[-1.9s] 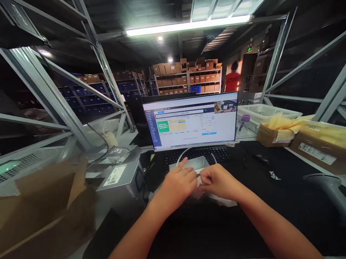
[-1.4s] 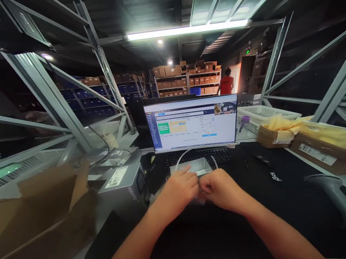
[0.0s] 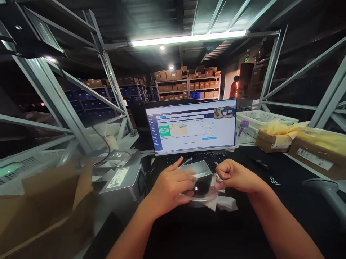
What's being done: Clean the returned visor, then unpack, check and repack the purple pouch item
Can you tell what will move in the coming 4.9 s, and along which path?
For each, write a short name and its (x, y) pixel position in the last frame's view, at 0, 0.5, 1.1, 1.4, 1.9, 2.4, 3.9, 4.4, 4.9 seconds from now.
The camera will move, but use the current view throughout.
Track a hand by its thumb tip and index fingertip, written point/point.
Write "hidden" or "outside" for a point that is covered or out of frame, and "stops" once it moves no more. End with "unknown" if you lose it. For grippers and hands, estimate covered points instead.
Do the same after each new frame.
clear-framed visor glasses: (200, 187) (201, 182) (201, 187) (198, 188) (199, 190) (200, 188) (196, 172) (194, 174) (202, 171)
crumpled white wipe: (217, 184) (220, 158) (205, 187) (205, 189) (202, 190) (212, 186) (197, 175) (197, 168) (206, 163)
left hand: (193, 190)/(192, 192) (190, 181)/(191, 180) (197, 185)/(197, 190) (195, 185)/(194, 189) (198, 185)/(195, 192) (191, 181)/(198, 174) (198, 180)/(192, 161) (195, 180)/(190, 159) (198, 184)/(198, 162)
right hand: (214, 191)/(232, 176) (228, 150)/(246, 158) (207, 194)/(219, 190) (207, 198)/(220, 190) (206, 194)/(215, 197) (213, 192)/(230, 186) (192, 178)/(212, 186) (196, 170)/(213, 179) (206, 160)/(219, 167)

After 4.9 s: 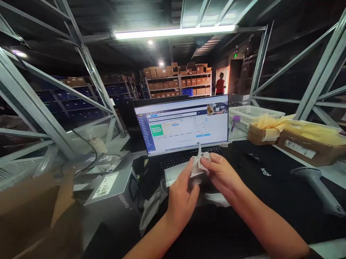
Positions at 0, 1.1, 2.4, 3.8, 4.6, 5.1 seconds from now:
clear-framed visor glasses: (197, 171) (190, 178) (192, 193) (213, 189) (214, 187) (195, 175)
crumpled white wipe: (201, 163) (208, 160) (225, 197) (218, 166) (217, 165) (224, 155)
left hand: (193, 184)/(192, 162) (181, 178)/(187, 167) (179, 184)/(183, 177) (205, 200)/(215, 186) (203, 196)/(213, 191) (193, 185)/(194, 182)
right hand: (201, 160)/(215, 165) (212, 164)/(230, 171) (213, 205)/(233, 190) (210, 158)/(229, 159) (214, 156)/(233, 164) (221, 153)/(233, 154)

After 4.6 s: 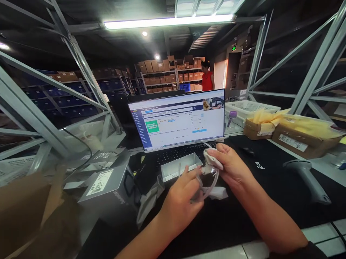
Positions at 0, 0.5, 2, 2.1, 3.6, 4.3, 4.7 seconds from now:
clear-framed visor glasses: (207, 181) (188, 170) (209, 147) (223, 139) (232, 141) (230, 140) (229, 142)
crumpled white wipe: (212, 160) (219, 150) (215, 164) stops
left hand: (196, 190)/(206, 185) (187, 180)/(187, 178) (194, 188)/(197, 174) (192, 185)/(197, 180) (197, 241)/(192, 229) outside/(189, 243) (185, 252)/(190, 245)
right hand: (207, 152)/(226, 159) (217, 148)/(228, 149) (227, 153)/(228, 157) (240, 152)/(240, 155) (238, 156)/(243, 158) (241, 158)/(243, 159) (239, 159)/(241, 160)

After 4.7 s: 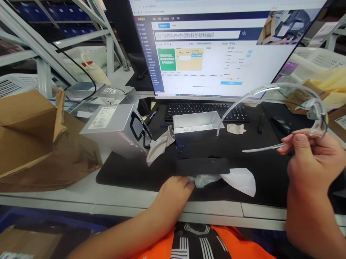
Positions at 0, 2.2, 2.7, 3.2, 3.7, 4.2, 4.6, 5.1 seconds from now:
clear-framed visor glasses: (289, 106) (258, 121) (259, 123) (258, 122) (258, 123) (258, 124) (273, 124) (259, 129)
small translucent temple sleeve: hidden (179, 151) (183, 160) stops
left hand: (186, 192)/(191, 188) (180, 157)/(183, 159) (188, 164)/(185, 166) (189, 165)/(186, 167) (189, 165)/(187, 167) (189, 165)/(188, 166) (188, 163)/(186, 166) (183, 160)/(187, 163)
right hand: (293, 133)/(294, 135) (270, 149)/(265, 148) (272, 154)/(267, 152) (272, 155)/(267, 153) (273, 157)/(268, 155) (271, 158)/(266, 155) (279, 162)/(276, 157) (273, 161)/(267, 158)

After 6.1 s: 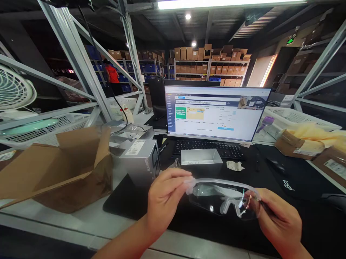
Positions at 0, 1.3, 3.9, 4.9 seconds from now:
clear-framed visor glasses: (224, 197) (212, 194) (239, 167) (221, 183)
white translucent protective bag: (219, 191) hidden (181, 165) (186, 171)
left hand: (184, 182)/(194, 180) (190, 181)/(189, 185) (191, 178)/(190, 182) (189, 176)/(190, 186)
right hand: (251, 200)/(246, 201) (246, 197)/(241, 197) (256, 176)/(255, 175) (243, 190)/(239, 190)

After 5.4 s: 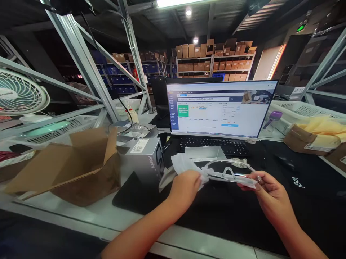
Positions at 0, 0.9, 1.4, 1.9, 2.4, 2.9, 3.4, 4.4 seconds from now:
clear-framed visor glasses: (227, 175) (221, 174) (223, 182) hidden hidden hidden hidden hidden
white translucent protective bag: (187, 167) (189, 168) (202, 168) (221, 188) (241, 174) (237, 176) (248, 178) (230, 187)
gray cloth pouch: (167, 178) (167, 178) (167, 178) (167, 178) (181, 162) (175, 156) (193, 169) (185, 177)
left hand: (197, 178)/(198, 183) (196, 181)/(197, 166) (211, 186)/(218, 177) (257, 232)/(261, 234) (182, 167)/(183, 167) (172, 161)/(175, 158) (189, 176)/(198, 170) (199, 193)/(208, 181)
right hand: (249, 181)/(248, 179) (237, 180)/(236, 181) (230, 191)/(225, 188) (239, 198)/(234, 195) (245, 181)/(242, 170) (245, 185)/(239, 174) (254, 180)/(249, 173) (233, 189)/(228, 184)

